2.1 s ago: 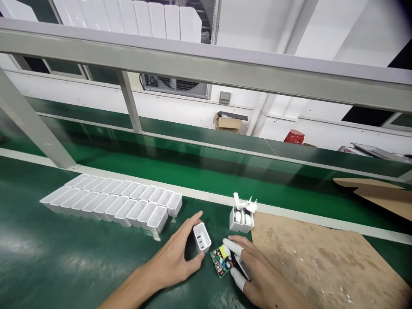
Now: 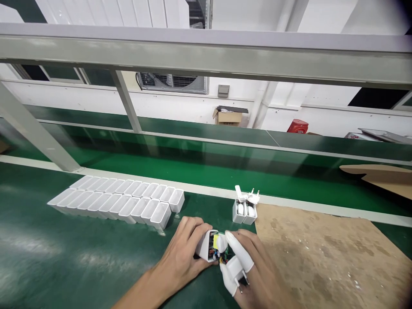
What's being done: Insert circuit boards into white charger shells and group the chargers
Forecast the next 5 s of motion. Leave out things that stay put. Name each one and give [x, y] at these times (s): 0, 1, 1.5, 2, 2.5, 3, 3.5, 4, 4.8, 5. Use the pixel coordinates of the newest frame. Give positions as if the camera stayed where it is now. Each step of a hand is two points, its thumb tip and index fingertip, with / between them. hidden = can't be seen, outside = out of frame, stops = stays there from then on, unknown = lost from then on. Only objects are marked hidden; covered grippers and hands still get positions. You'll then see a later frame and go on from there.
white charger shell: [205, 245] [216, 248] [216, 248] [216, 248] [216, 248] [217, 252] [215, 236] [218, 211] [225, 205] [227, 206]
circuit board with plug cap: [219, 245] [213, 244] [215, 242] [211, 245] [219, 222] [224, 219] [228, 216] [217, 207] [226, 199] [227, 201]
left hand: [214, 253]/[213, 230] [215, 266]/[212, 216] [219, 279]/[205, 212] [212, 250]/[208, 246] [220, 278]/[203, 213] [219, 264]/[210, 224] [211, 247]/[209, 216] [219, 220]/[216, 198] [233, 213]/[222, 189] [227, 210]/[217, 195]
right hand: [240, 267]/[228, 236] [232, 258]/[219, 247] [234, 260]/[219, 254] [226, 256]/[218, 245] [227, 245]/[223, 236] [225, 244]/[215, 246] [226, 244]/[222, 231] [260, 217]/[266, 201] [252, 220]/[254, 204] [256, 217]/[255, 207]

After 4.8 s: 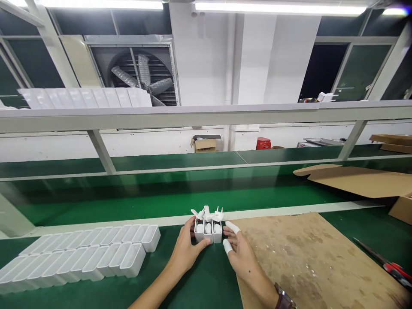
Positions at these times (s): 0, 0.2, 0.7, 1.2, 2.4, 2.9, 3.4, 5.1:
left hand: [207, 238]/[197, 217] [198, 236]/[190, 223] [216, 299]/[223, 288] [206, 307]/[214, 298] [206, 288]/[213, 271] [201, 284]/[209, 274] outside/[207, 262] [148, 254]/[137, 222]
right hand: [223, 240]/[225, 224] [223, 235]/[224, 227] [199, 286]/[204, 245] [192, 298]/[199, 248] outside outside [215, 291]/[201, 287] [211, 284]/[196, 273]

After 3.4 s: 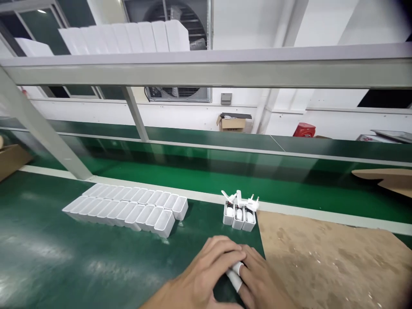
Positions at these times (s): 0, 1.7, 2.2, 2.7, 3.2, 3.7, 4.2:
white charger shell: [180, 208] [180, 208] [180, 208] [180, 210] [179, 206] [205, 223] [206, 221]
left hand: outside/[247, 254] [177, 220]/[168, 188] [180, 217]/[172, 199] [188, 217]/[194, 209] [190, 216]/[193, 211] [203, 232]/[204, 236] [208, 247]/[211, 248]
right hand: [244, 276]/[228, 267] [234, 262]/[220, 248] unknown

